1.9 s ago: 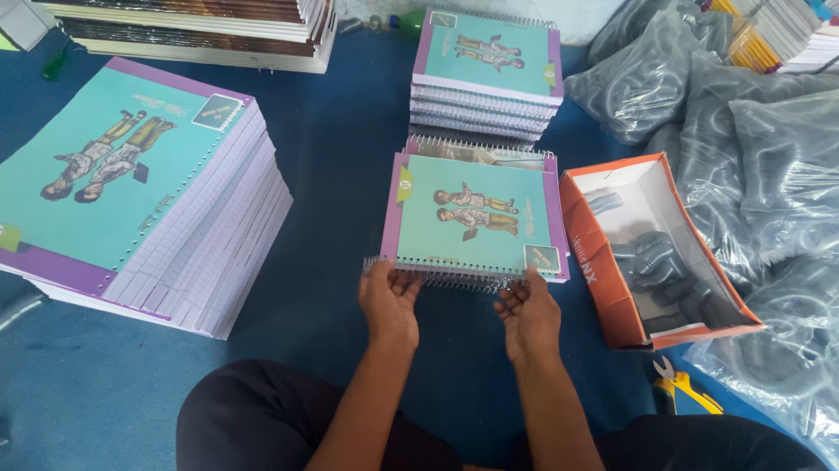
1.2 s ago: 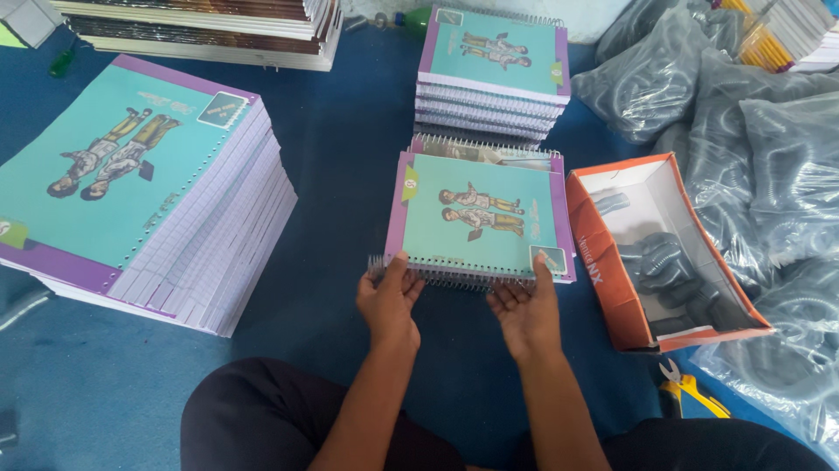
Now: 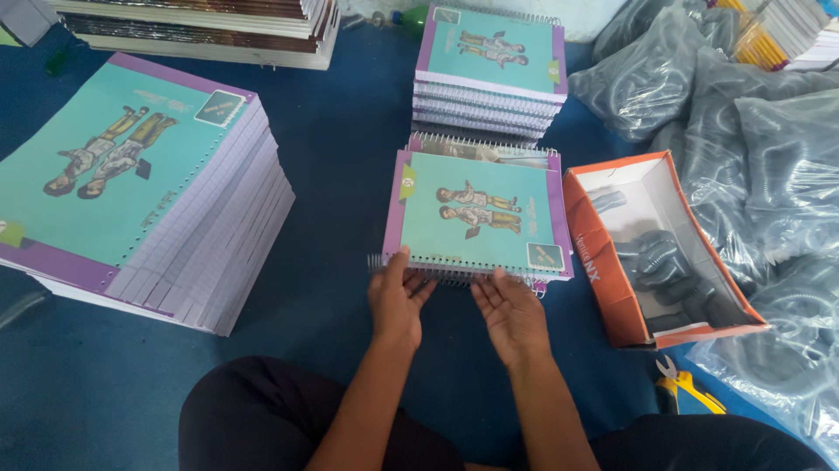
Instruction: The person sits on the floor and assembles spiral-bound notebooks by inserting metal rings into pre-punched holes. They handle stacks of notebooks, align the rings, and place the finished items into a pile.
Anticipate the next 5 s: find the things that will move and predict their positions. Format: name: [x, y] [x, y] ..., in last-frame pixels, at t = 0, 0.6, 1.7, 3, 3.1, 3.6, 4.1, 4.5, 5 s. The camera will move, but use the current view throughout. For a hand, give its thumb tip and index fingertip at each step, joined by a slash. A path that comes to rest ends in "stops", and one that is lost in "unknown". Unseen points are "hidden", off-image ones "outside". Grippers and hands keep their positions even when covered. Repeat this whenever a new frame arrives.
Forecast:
left hand: [403, 254]/[406, 257] [417, 253]/[411, 261] [401, 254]/[398, 261] [405, 258]/[392, 260] [408, 256]/[395, 262] [405, 264]/[395, 252] [406, 253]/[401, 260] [399, 264]/[387, 256] [395, 257]/[396, 256]
right hand: [502, 273]/[498, 267] [495, 275]/[493, 269] [541, 287]/[541, 289] [548, 263]/[522, 266] [531, 268]/[519, 261] [516, 260]/[509, 274] [504, 277]/[500, 270] [510, 260]/[498, 279] [504, 269]/[496, 268]

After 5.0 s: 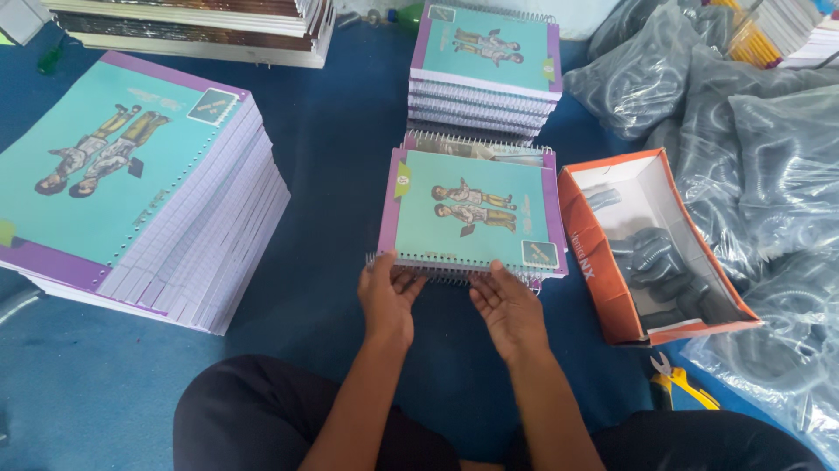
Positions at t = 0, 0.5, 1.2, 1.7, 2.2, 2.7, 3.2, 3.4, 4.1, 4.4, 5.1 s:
left hand: [389, 254]/[390, 253] [402, 251]/[392, 261] [397, 253]/[392, 255] [395, 261]/[387, 252] [394, 249]/[393, 260] [402, 258]/[385, 258] [398, 259]/[390, 249] [405, 265]/[387, 251] [410, 268]/[394, 255] [406, 257]/[392, 263] [429, 258]/[412, 256]
right hand: [497, 266]/[491, 265] [534, 274]/[525, 270] [539, 270]/[532, 271] [540, 255]/[528, 278] [524, 272]/[521, 258] [544, 265]/[517, 266] [516, 272]/[511, 274] [527, 261]/[510, 275] [513, 270]/[510, 278] [519, 276]/[513, 270] [524, 271]/[525, 277]

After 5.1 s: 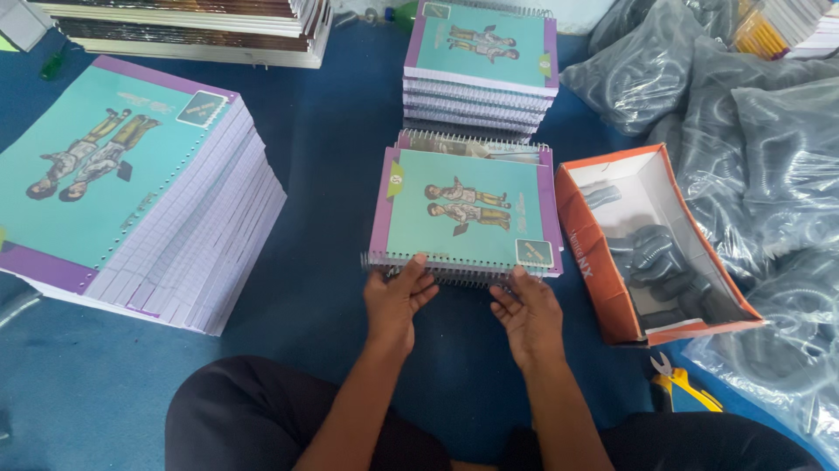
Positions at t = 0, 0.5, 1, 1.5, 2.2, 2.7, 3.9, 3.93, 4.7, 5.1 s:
left hand: [422, 258]/[406, 256] [402, 257]/[398, 255] [390, 260]/[393, 259] [385, 256]/[390, 261] [416, 262]/[408, 254] [395, 258]/[405, 260] [441, 271]/[432, 259] [441, 269]/[433, 261] [385, 253]/[400, 264] [382, 251]/[399, 267]
right hand: [519, 270]/[521, 276] [542, 283]/[537, 284] [545, 267]/[527, 272] [550, 262]/[522, 260] [531, 257]/[513, 278] [510, 273]/[505, 268] [520, 262]/[509, 275] [518, 264]/[509, 273] [527, 272]/[526, 272] [549, 281]/[536, 275]

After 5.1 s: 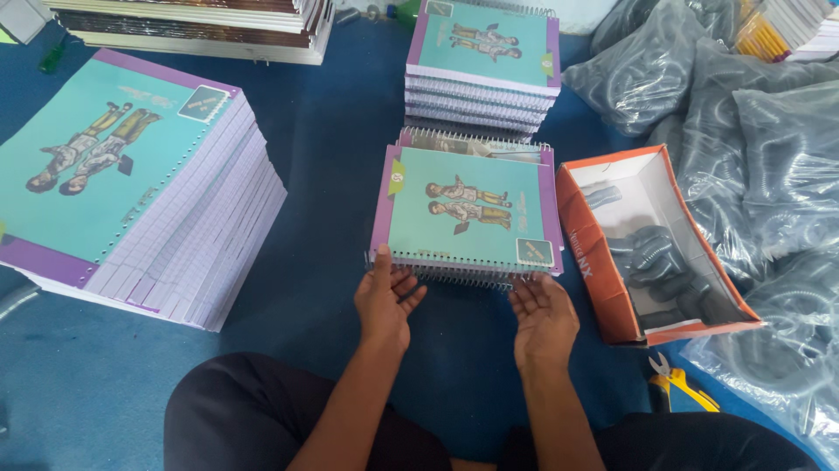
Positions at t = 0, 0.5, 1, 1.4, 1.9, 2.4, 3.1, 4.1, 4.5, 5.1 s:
left hand: [382, 248]/[399, 265] [383, 250]/[400, 256] [398, 255]/[399, 252] [401, 251]/[401, 263] [378, 253]/[389, 248] [378, 249]/[388, 261] [385, 246]/[392, 262] [387, 250]/[389, 269] [390, 262]/[394, 251] [398, 253]/[399, 264]
right hand: [549, 280]/[536, 275] [552, 274]/[539, 274] [552, 267]/[539, 271] [554, 253]/[525, 270] [535, 264]/[523, 273] [551, 269]/[536, 269] [528, 273]/[520, 258] [509, 280]/[511, 260] [515, 270]/[509, 272] [507, 274]/[508, 264]

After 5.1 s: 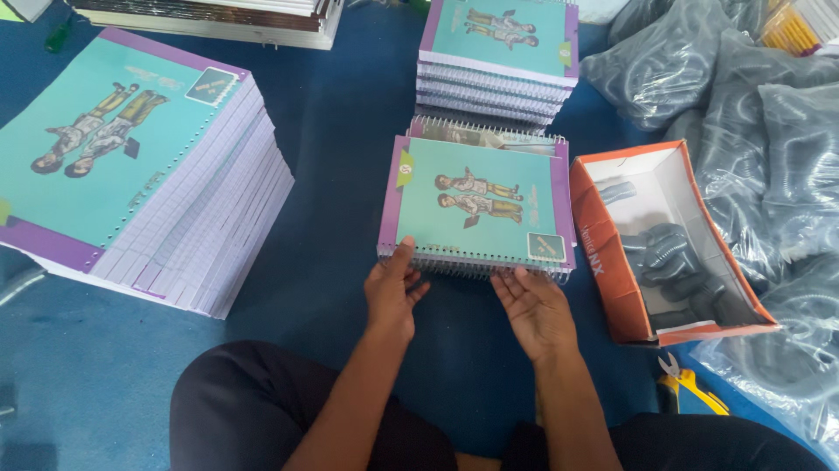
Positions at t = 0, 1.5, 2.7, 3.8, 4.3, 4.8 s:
teal and purple notebook: [476, 199] [475, 199] [478, 200] [474, 205] [484, 200] [495, 262]
clear spiral binding coil: [473, 256] [472, 257] [474, 256] [473, 263] [484, 238] [496, 227]
left hand: [409, 243]/[409, 255] [392, 249]/[402, 243] [396, 245]/[400, 254] [454, 288]/[461, 257] [478, 244]/[488, 223] [482, 245]/[502, 209]
right hand: [519, 268]/[520, 258] [572, 256]/[555, 271] [560, 264]/[537, 259] [597, 260]/[548, 263] [572, 269]/[578, 261] [593, 268]/[611, 247]

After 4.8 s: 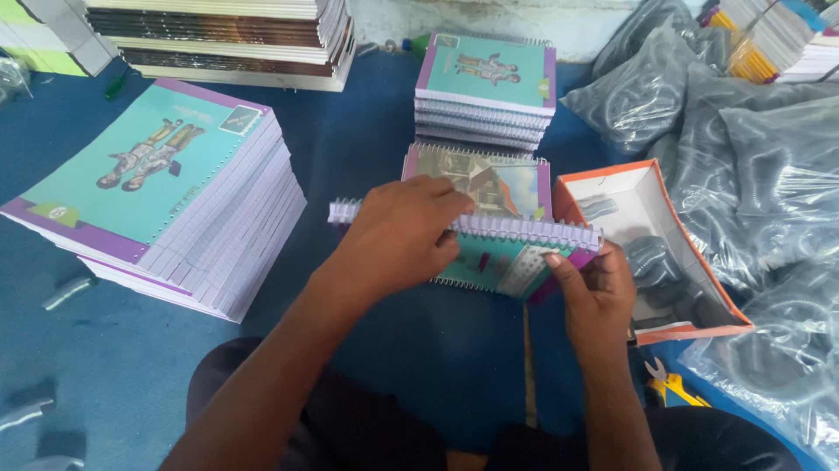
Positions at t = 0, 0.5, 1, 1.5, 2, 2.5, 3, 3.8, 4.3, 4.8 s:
teal and purple notebook: [465, 255] [444, 295] [444, 289] [443, 282] [449, 275] stops
clear spiral binding coil: [465, 225] [444, 264] [447, 257] [449, 241] [457, 228] stops
left hand: [450, 237]/[465, 207] [434, 277]/[444, 255] [431, 271]/[439, 257] [428, 252]/[443, 235] [535, 243]/[534, 241] [542, 249]/[542, 244] [541, 246]/[543, 244] [537, 247]/[536, 247] [537, 256]/[545, 255] [531, 267]/[543, 248]
right hand: [554, 260]/[569, 242] [517, 286]/[525, 270] [537, 284]/[547, 265] [547, 266]/[536, 254] [548, 261]/[536, 251] [547, 255]/[532, 255] [547, 258]/[533, 252] [543, 258]/[532, 255] [548, 258]/[537, 259] [550, 258]/[539, 250]

